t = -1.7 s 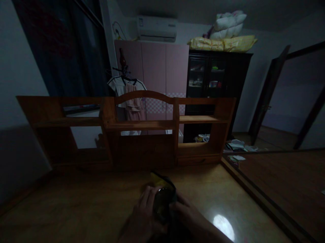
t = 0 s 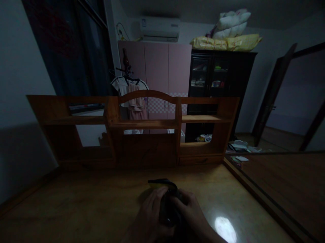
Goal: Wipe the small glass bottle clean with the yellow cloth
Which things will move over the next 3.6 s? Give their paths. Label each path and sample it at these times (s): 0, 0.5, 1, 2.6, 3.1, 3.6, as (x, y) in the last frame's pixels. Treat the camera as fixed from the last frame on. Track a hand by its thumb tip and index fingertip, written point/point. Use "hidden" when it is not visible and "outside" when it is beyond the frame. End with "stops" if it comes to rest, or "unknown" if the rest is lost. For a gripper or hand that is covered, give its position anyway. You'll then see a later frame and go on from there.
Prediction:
small glass bottle: (167, 209) (162, 201) (163, 202) (164, 204) (153, 192) (136, 175)
yellow cloth with dark trim: (172, 202) (172, 208) (172, 213) (173, 209) (168, 200) (141, 193)
left hand: (169, 219)/(167, 191) (169, 213)/(163, 185) (170, 216)/(164, 186) (170, 218)/(164, 187) (168, 228)/(171, 207) (147, 181)/(139, 152)

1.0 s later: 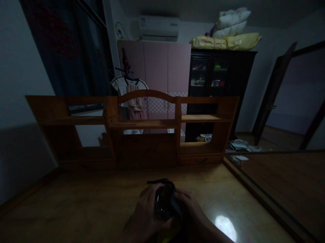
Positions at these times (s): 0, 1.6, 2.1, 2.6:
small glass bottle: (163, 202) (163, 204) (152, 193) (135, 176)
yellow cloth with dark trim: (172, 213) (173, 208) (168, 200) (140, 194)
left hand: (170, 216)/(164, 186) (169, 217)/(164, 187) (168, 228)/(171, 207) (146, 182)/(138, 153)
right hand: (175, 193)/(172, 194) (175, 196)/(174, 192) (174, 211)/(167, 194) (142, 168)/(140, 150)

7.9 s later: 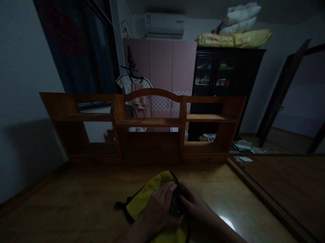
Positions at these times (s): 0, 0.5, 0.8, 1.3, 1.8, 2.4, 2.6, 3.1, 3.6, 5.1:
small glass bottle: (176, 201) (177, 204) (176, 201) (175, 197) (176, 202) (170, 190) (167, 187) (170, 190) (170, 193) (175, 202)
yellow cloth with dark trim: (158, 205) (164, 209) (164, 209) (160, 210) (161, 209) (166, 212) stops
left hand: (180, 213)/(178, 186) (181, 216)/(179, 188) (181, 212)/(176, 185) (176, 209)/(175, 184) (180, 214)/(179, 187) (177, 200)/(168, 177) (175, 195)/(165, 175) (176, 202)/(168, 177) (177, 203)/(169, 178) (182, 215)/(178, 187)
right hand: (178, 195)/(174, 188) (181, 194)/(180, 196) (181, 192)/(180, 197) (179, 201)/(173, 189) (181, 195)/(176, 191) (183, 186)/(179, 187) (181, 187)/(177, 184) (181, 190)/(176, 185) (181, 191)/(175, 186) (178, 196)/(174, 193)

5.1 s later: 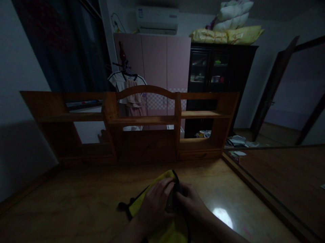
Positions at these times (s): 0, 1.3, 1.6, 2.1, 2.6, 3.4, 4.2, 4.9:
small glass bottle: (171, 199) (166, 189) (167, 189) (170, 188) (177, 195) (173, 197) (175, 195) (176, 200)
yellow cloth with dark trim: (161, 207) (160, 209) (161, 208) (164, 205) (165, 196) stops
left hand: (178, 211)/(174, 184) (173, 199)/(163, 174) (172, 199)/(165, 175) (171, 200)/(166, 175) (174, 205)/(180, 187) (176, 206)/(170, 177) (175, 205)/(177, 183) (177, 212)/(178, 185)
right hand: (173, 192)/(170, 190) (177, 185)/(171, 184) (177, 193)/(171, 182) (177, 194)/(172, 177) (178, 186)/(175, 180) (179, 181)/(175, 182) (176, 194)/(173, 180) (179, 185)/(174, 186)

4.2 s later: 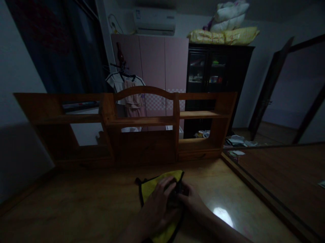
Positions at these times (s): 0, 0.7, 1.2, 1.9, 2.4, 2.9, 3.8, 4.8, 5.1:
small glass bottle: (174, 197) (175, 202) (172, 192) (166, 189) (170, 194) (173, 197) (173, 208) (172, 204) (172, 197)
yellow cloth with dark trim: (161, 201) (162, 199) (162, 200) (165, 196) (163, 194) (163, 198) (162, 205) (160, 208) (162, 208)
left hand: (174, 207)/(176, 185) (177, 214)/(177, 187) (172, 202)/(172, 185) (171, 196)/(162, 173) (173, 203)/(171, 182) (170, 200)/(176, 187) (179, 218)/(176, 192) (178, 213)/(174, 188) (173, 203)/(172, 184)
right hand: (175, 196)/(172, 182) (178, 187)/(173, 188) (177, 194)/(171, 183) (179, 193)/(173, 179) (177, 198)/(172, 182) unknown

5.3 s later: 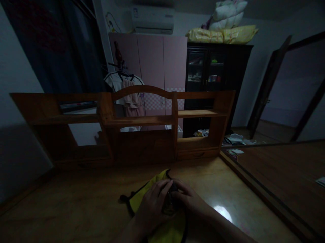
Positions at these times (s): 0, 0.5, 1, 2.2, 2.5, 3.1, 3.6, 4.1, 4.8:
small glass bottle: (170, 200) (170, 203) (170, 203) (166, 194) (168, 200) (171, 203) (168, 197) (172, 199) (172, 196)
left hand: (175, 207)/(172, 183) (176, 211)/(176, 188) (175, 211)/(174, 187) (172, 203)/(166, 180) (171, 205)/(174, 189) (173, 209)/(177, 191) (168, 200)/(172, 185) (173, 208)/(182, 195) (174, 208)/(173, 181)
right hand: (174, 194)/(169, 181) (173, 194)/(168, 183) (173, 190)/(168, 183) (176, 197)/(171, 178) (174, 195)/(172, 181) (174, 190)/(172, 184) (172, 190)/(169, 181) (176, 193)/(174, 180) (176, 188)/(174, 182)

